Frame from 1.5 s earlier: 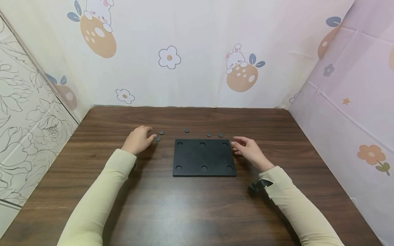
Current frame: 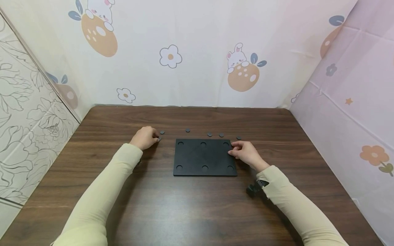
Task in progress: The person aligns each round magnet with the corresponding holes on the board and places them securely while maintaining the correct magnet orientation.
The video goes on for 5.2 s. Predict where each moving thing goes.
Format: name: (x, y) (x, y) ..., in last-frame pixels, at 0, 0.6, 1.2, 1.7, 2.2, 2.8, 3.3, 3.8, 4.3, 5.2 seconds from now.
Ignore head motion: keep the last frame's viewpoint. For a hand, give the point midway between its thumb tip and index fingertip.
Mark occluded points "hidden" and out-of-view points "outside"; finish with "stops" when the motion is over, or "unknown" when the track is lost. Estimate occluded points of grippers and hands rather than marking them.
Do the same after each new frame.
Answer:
round dark gray magnet: (159, 139) (160, 139) (163, 140) (167, 140) (174, 141) (180, 142) stops
left hand: (164, 139) (165, 139) (168, 140) (173, 140) (179, 141) (184, 143) stops

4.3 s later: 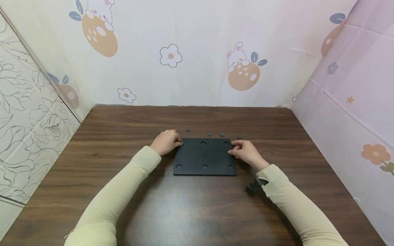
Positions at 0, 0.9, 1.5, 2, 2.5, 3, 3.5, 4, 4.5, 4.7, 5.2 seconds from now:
left hand: (187, 144) (186, 144) (178, 134) (169, 128) (166, 128) (166, 131) (167, 132) (168, 132) (168, 133) stops

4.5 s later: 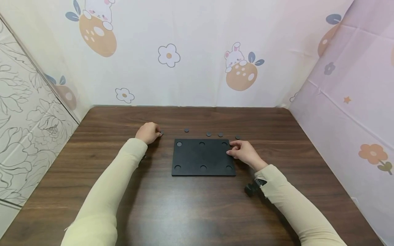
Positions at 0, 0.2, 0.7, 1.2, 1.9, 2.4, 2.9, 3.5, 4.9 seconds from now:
round dark gray magnet: (161, 134) (162, 135) (163, 136) (165, 138) (172, 142) (176, 147) (176, 151) (177, 159) (177, 165)
left hand: (166, 134) (166, 135) (167, 135) (170, 138) (178, 142) (180, 148) (182, 153) (182, 161) (182, 168)

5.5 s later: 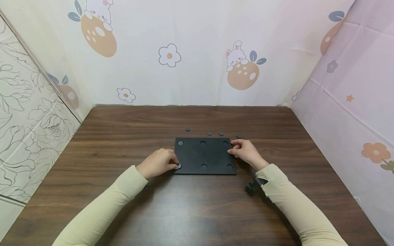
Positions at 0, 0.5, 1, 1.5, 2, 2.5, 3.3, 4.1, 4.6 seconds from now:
left hand: (184, 168) (184, 168) (184, 168) (185, 167) (186, 161) (188, 148) (189, 132) (191, 126) (193, 126)

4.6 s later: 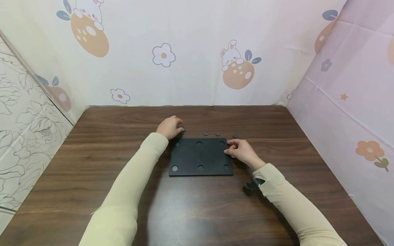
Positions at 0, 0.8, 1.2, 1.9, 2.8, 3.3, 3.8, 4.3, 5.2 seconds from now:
round dark gray magnet: (184, 130) (184, 130) (184, 130) (185, 131) (189, 136) (191, 137) (196, 140) (199, 141) (200, 143)
left hand: (189, 126) (189, 131) (189, 131) (189, 132) (194, 135) (197, 137) (201, 140) (204, 142) (206, 144)

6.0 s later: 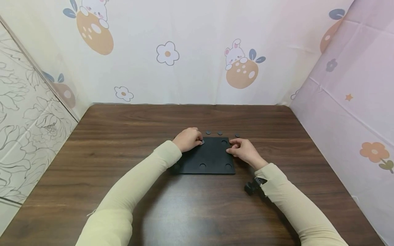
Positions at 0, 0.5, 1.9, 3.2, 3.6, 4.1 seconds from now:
left hand: (208, 143) (208, 143) (197, 138) (179, 149) stops

